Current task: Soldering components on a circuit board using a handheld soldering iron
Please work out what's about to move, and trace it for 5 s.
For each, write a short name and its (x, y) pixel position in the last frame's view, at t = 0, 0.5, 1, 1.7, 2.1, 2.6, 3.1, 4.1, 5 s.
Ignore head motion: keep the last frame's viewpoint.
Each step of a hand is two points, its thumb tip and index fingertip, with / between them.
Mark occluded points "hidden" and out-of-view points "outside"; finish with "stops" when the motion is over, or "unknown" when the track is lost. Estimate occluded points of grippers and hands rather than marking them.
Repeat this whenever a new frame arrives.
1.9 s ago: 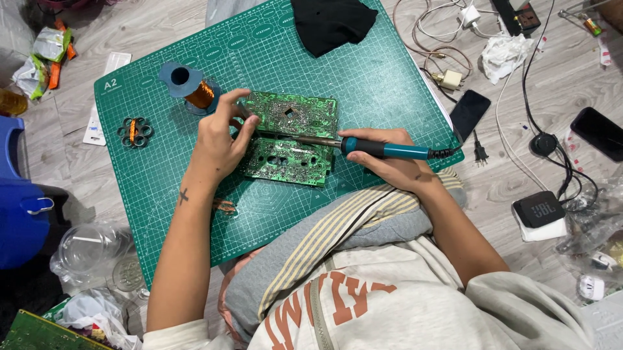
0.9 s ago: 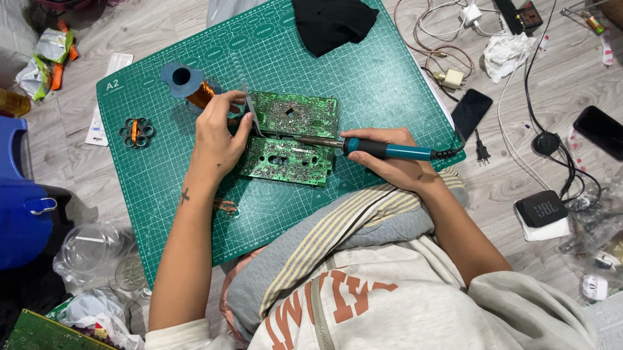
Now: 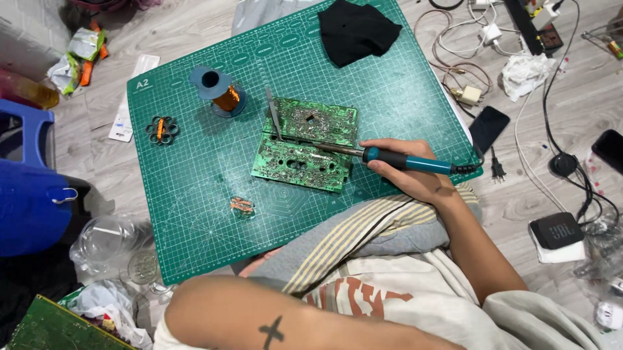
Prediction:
teal and black soldering iron: (386, 157) (384, 156) (381, 150) (377, 151) (379, 151) (380, 152) (383, 151) (387, 149) (380, 138)
left hand: outside (335, 299)/(354, 295) (265, 96)/(261, 73) (270, 105)/(267, 84) (269, 108)/(265, 83) (265, 109)/(259, 82) (264, 108)/(255, 76) (265, 106)/(256, 77) (263, 109)/(260, 85)
right hand: (369, 161)/(360, 146) (368, 160)/(359, 144) (365, 152)/(359, 137) (364, 157)/(354, 139) (365, 158)/(356, 140) (366, 157)/(357, 138) (368, 156)/(359, 140) (370, 155)/(362, 143) (365, 144)/(356, 134)

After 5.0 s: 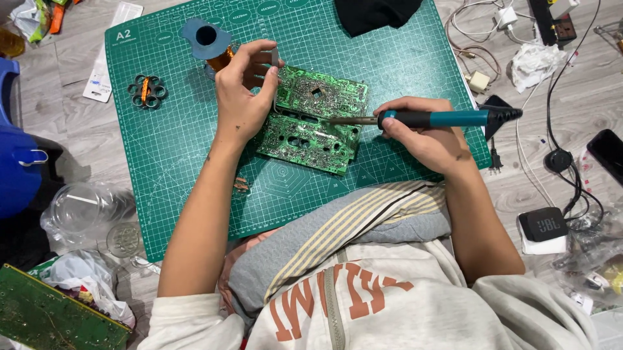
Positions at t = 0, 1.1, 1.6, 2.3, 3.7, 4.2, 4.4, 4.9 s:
teal and black soldering iron: (404, 120) (409, 120) (414, 122) (418, 126) stops
left hand: (275, 73)/(275, 44) (275, 73)/(274, 45) (276, 73)/(277, 46) (277, 73)/(274, 48) (276, 72)/(268, 52) (277, 73)/(268, 54) (279, 74)/(271, 57) (284, 78)/(278, 55)
right hand: (386, 124)/(378, 113) (393, 124)/(383, 113) (396, 122)/(386, 114) (400, 127)/(390, 117) stops

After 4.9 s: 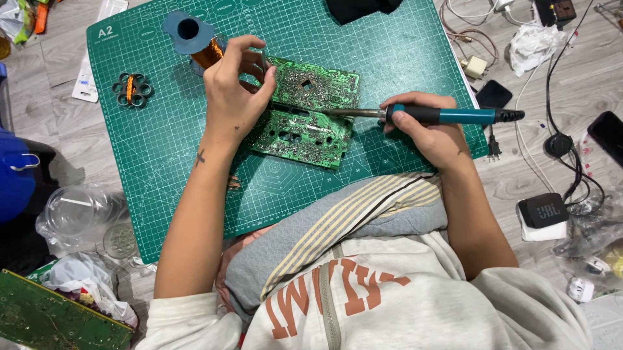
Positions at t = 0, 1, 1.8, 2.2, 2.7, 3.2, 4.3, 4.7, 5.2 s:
teal and black soldering iron: (412, 115) (412, 119) (419, 114) (422, 114) (423, 112) (425, 113) (427, 117) (430, 115) (432, 115)
left hand: (271, 69)/(262, 44) (272, 71)/(267, 49) (273, 70)/(272, 53) stops
right hand: (395, 119)/(383, 108) (394, 123)/(383, 113) (399, 118)/(388, 110) (401, 116)/(390, 109) (402, 115)/(391, 107) (404, 115)/(394, 109) (407, 119)/(397, 110) (408, 118)/(398, 109) (412, 116)/(401, 110)

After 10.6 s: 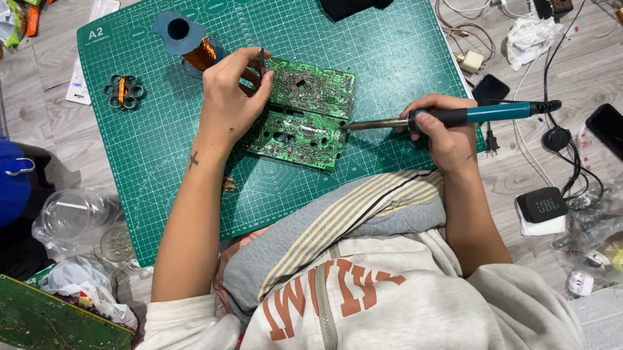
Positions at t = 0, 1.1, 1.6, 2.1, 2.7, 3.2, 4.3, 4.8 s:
right hand: (420, 118)/(408, 112) (416, 121)/(404, 110) (413, 123)/(401, 113) (410, 123)/(397, 114) (407, 119)/(395, 110) (412, 116)/(400, 108) (418, 120)/(405, 110) (418, 114)/(406, 117)

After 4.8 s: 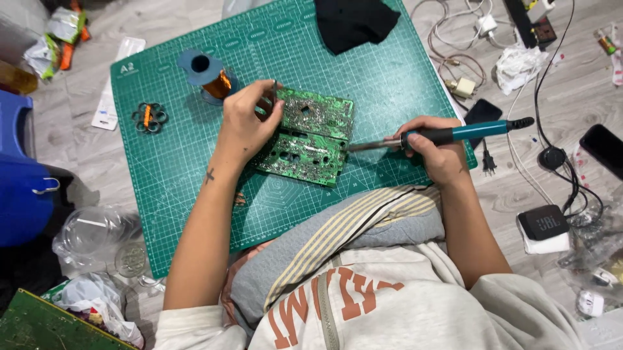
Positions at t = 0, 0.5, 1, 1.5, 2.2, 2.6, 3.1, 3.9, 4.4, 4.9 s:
teal and black soldering iron: (428, 138) (422, 140) (420, 136) (415, 131) (405, 131) (403, 132) (402, 134) stops
green circuit board: (303, 136) (303, 136) (303, 136) (303, 136) (303, 136) (303, 136) (303, 136) (305, 136) (307, 139) (310, 147)
left hand: (278, 99)/(280, 86) (282, 105)/(282, 89) (281, 106)/(283, 89) (281, 105)/(280, 89) (281, 103)/(281, 93) (279, 101)/(279, 98) (281, 102)/(283, 95) (287, 101)/(283, 82) (285, 99)/(284, 84) (290, 100)/(287, 90)
right hand: (406, 136)/(396, 139) (403, 138)/(392, 140) (399, 135)/(390, 136) (396, 132)/(385, 130) (390, 131)/(378, 126) (388, 132)/(377, 125) (387, 134)/(377, 125) (387, 137)/(377, 127) (389, 134)/(380, 128) (389, 137)/(381, 130)

